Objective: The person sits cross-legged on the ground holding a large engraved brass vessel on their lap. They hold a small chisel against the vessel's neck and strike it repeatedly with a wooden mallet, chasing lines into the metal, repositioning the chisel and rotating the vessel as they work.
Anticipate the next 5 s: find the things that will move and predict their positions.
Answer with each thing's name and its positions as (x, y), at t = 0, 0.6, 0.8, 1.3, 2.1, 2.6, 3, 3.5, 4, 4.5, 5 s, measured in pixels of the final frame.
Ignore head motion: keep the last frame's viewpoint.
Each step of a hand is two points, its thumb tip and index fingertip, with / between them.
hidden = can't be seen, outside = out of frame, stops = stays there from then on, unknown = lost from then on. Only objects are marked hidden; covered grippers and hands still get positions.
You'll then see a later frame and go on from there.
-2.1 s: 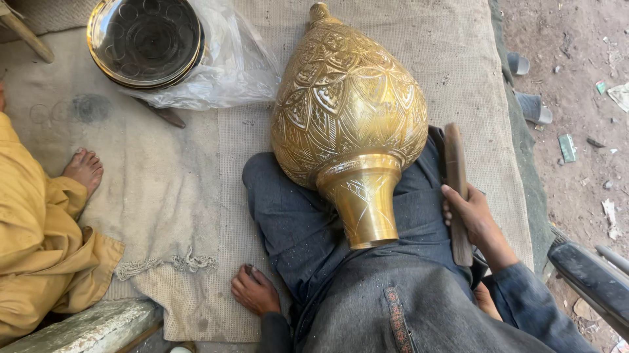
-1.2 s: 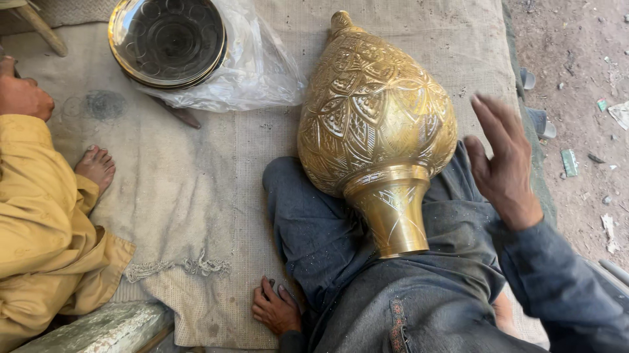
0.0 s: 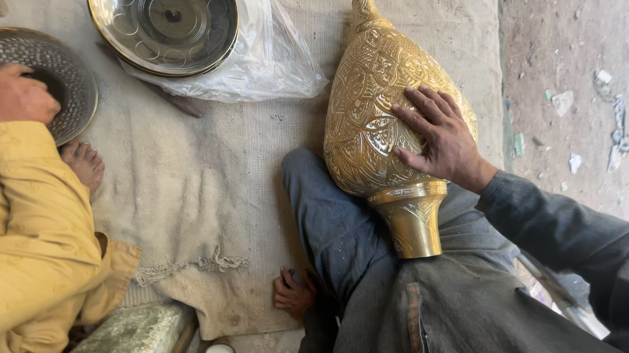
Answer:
large engraved brass vessel: (398, 124) (391, 122) (394, 120) (394, 120) (394, 120) (384, 120) (384, 121) (384, 127) stops
wooden stick mallet: hidden hidden hidden hidden hidden hidden (465, 182) (457, 191) (490, 177) (471, 179) (470, 174)
small metal chisel: (293, 276) (275, 269) (269, 265) (273, 264) (276, 258) (275, 258) (272, 262) (262, 220) (357, 178) (382, 181) (388, 184)
left hand: (300, 252)/(267, 250) (282, 245)/(252, 241) (276, 241)/(248, 238) (277, 234)/(249, 236) (279, 234)/(253, 235) (277, 233)/(251, 234) (272, 233)/(247, 238) (263, 209)/(247, 203) (372, 190)/(365, 166) (389, 193)/(386, 167) (389, 195)/(397, 166)
right hand: (387, 145)/(385, 97) (422, 108)/(434, 60) (498, 129)/(501, 110) (470, 182)/(437, 193) (476, 170)/(464, 155) (394, 190)/(368, 193) (399, 201)/(387, 187) (446, 192)/(453, 178) (462, 177)/(467, 167) (453, 198)/(473, 162) (456, 197)/(468, 158)

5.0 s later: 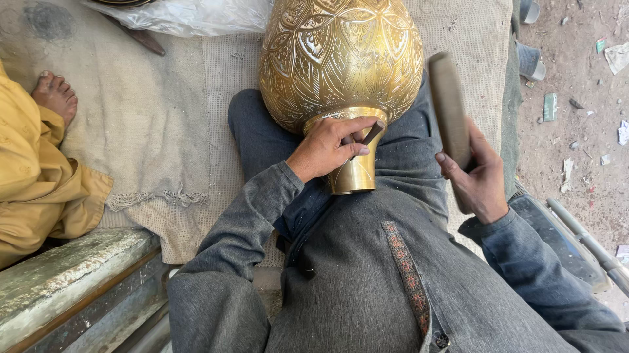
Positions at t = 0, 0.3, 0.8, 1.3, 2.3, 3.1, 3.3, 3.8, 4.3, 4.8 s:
wooden stick mallet: (453, 129) (454, 137) (463, 149) (468, 139) (470, 126) (459, 149) (461, 139) (457, 145) (463, 143) (468, 142)
small metal chisel: (368, 139) (368, 138) (369, 139) (370, 138) (365, 141) (362, 147) (361, 146) (360, 150) stops
right hand: (439, 156)/(461, 113) (442, 165)/(453, 120) (451, 173)/(453, 129) (463, 163)/(471, 116) (463, 153)/(479, 100) (454, 175)/(446, 130) (462, 163)/(451, 128) (457, 174)/(443, 132) (463, 172)/(447, 133) (467, 170)/(448, 134)

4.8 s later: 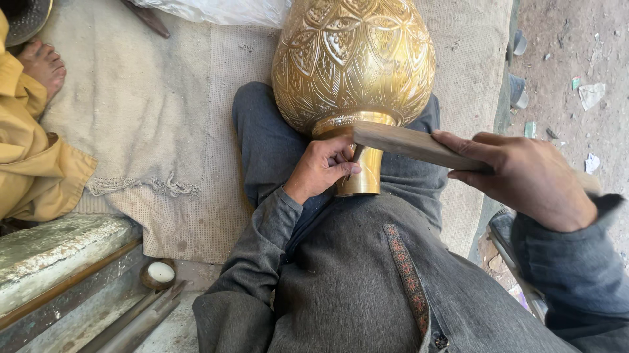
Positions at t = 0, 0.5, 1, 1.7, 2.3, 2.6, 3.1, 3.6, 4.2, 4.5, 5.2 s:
wooden stick mallet: (462, 157) (454, 147) (428, 111) (409, 80) (407, 80) (383, 84) (387, 80) (397, 92) (415, 96) (403, 94) (405, 91)
small metal chisel: (355, 159) (348, 159) (336, 154) (321, 144) (315, 144) (314, 143) (315, 145) (315, 144) (321, 146) stops
left hand: (364, 165)/(366, 131) (360, 164)/(359, 129) (351, 157)/(344, 127) (334, 141)/(317, 127) (326, 143)/(309, 125) (327, 142)/(310, 124) (327, 147)/(312, 128) (328, 146)/(311, 126) (330, 148)/(310, 127) (331, 150)/(311, 128) (334, 155)/(316, 133)
right hand: (458, 185)/(442, 148) (441, 174)/(422, 139) (420, 135)/(404, 114) (400, 96)/(381, 56) (372, 102)/(340, 79) (360, 88)/(330, 63) (365, 104)/(347, 55) (370, 110)/(350, 79) (384, 122)/(359, 85) (380, 115)/(362, 71) (392, 121)/(386, 59)

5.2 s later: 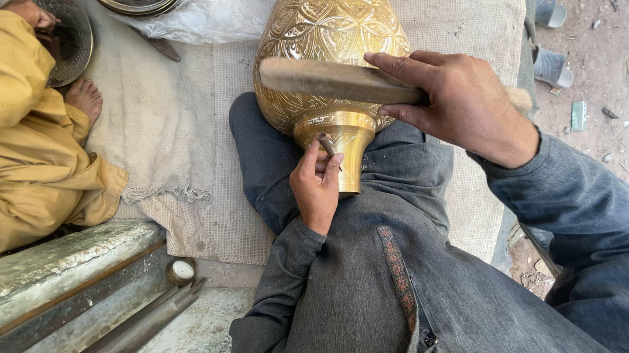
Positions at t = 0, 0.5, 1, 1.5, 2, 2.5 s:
wooden stick mallet: (393, 86) (429, 95) (410, 84) (404, 103) (411, 97) (416, 106)
left hand: (341, 155)/(322, 135) (343, 154)/(323, 132) (347, 158)/(329, 134) (347, 158)/(328, 135) (352, 161)/(334, 139) (353, 161)/(336, 138)
right hand: (385, 118)/(368, 56) (402, 122)/(379, 89) (407, 118)/(400, 52) (399, 132)/(382, 80) (407, 130)/(401, 70) (415, 138)/(408, 81)

